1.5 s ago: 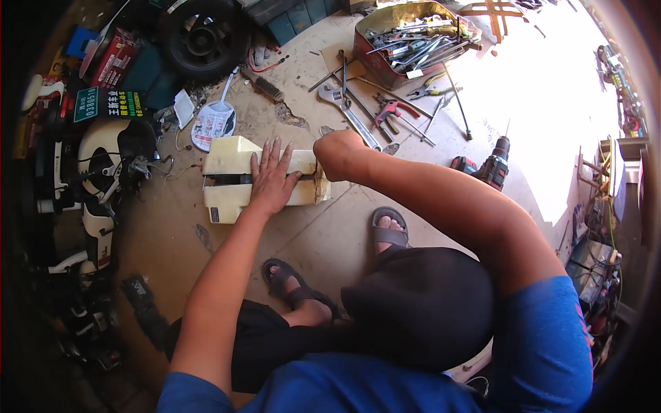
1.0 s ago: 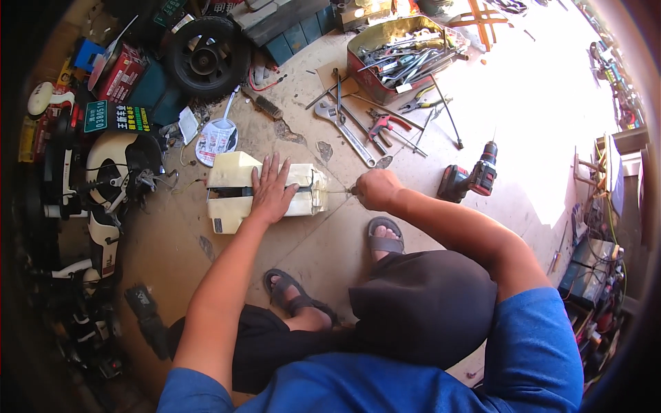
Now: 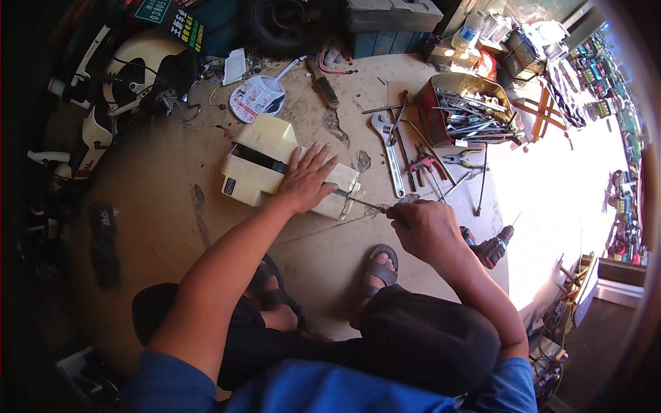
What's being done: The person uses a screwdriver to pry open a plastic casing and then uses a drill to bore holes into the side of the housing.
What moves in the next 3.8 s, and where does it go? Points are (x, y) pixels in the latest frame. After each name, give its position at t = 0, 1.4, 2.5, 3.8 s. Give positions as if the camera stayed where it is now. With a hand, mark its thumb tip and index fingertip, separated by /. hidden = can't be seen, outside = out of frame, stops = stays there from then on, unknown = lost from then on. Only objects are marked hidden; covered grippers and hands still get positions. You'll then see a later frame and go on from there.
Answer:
screwdriver with yellow-collared handle: (379, 209) hidden (387, 221) (395, 261)
left hand: (333, 185)/(335, 155) (334, 184)/(336, 159) (344, 173)/(341, 147) (252, 131)/(258, 138)
right hand: (398, 222)/(395, 214) (348, 192)/(346, 179) (399, 234)/(401, 228) (345, 175)/(347, 182)

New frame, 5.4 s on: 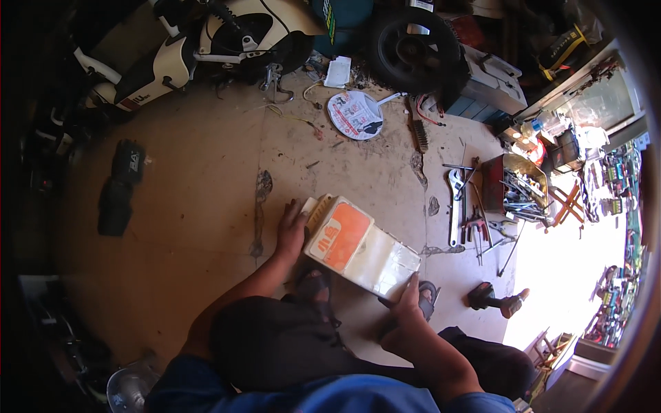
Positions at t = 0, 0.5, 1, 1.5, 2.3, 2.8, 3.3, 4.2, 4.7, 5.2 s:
cream plastic casing with orange label: (359, 248) (363, 253) (355, 259) (356, 257) (351, 258) (349, 258) (385, 253) (386, 231) (370, 224) (390, 229)
screwdriver with yellow-collared handle: (435, 303) (435, 303) (435, 303) (435, 303) (435, 303) (435, 303) (435, 303) (435, 284) (415, 254) (412, 270)
left hand: (303, 212)/(296, 199) (305, 219)/(306, 209) (311, 200)/(301, 209) (309, 199)/(297, 204) (303, 200)/(295, 207) (304, 209)/(290, 219) (380, 300)/(399, 281) (407, 266)/(412, 266) (396, 259)/(397, 255) (406, 263)/(414, 260)
right hand: (415, 273)/(399, 271) (422, 268)/(408, 273) (419, 259)/(406, 273) (424, 263)/(406, 274) (405, 282)/(391, 294) (393, 286)/(381, 285) (445, 295)/(440, 298) (436, 305)/(438, 300) (423, 266)/(420, 263) (421, 280)/(418, 271)

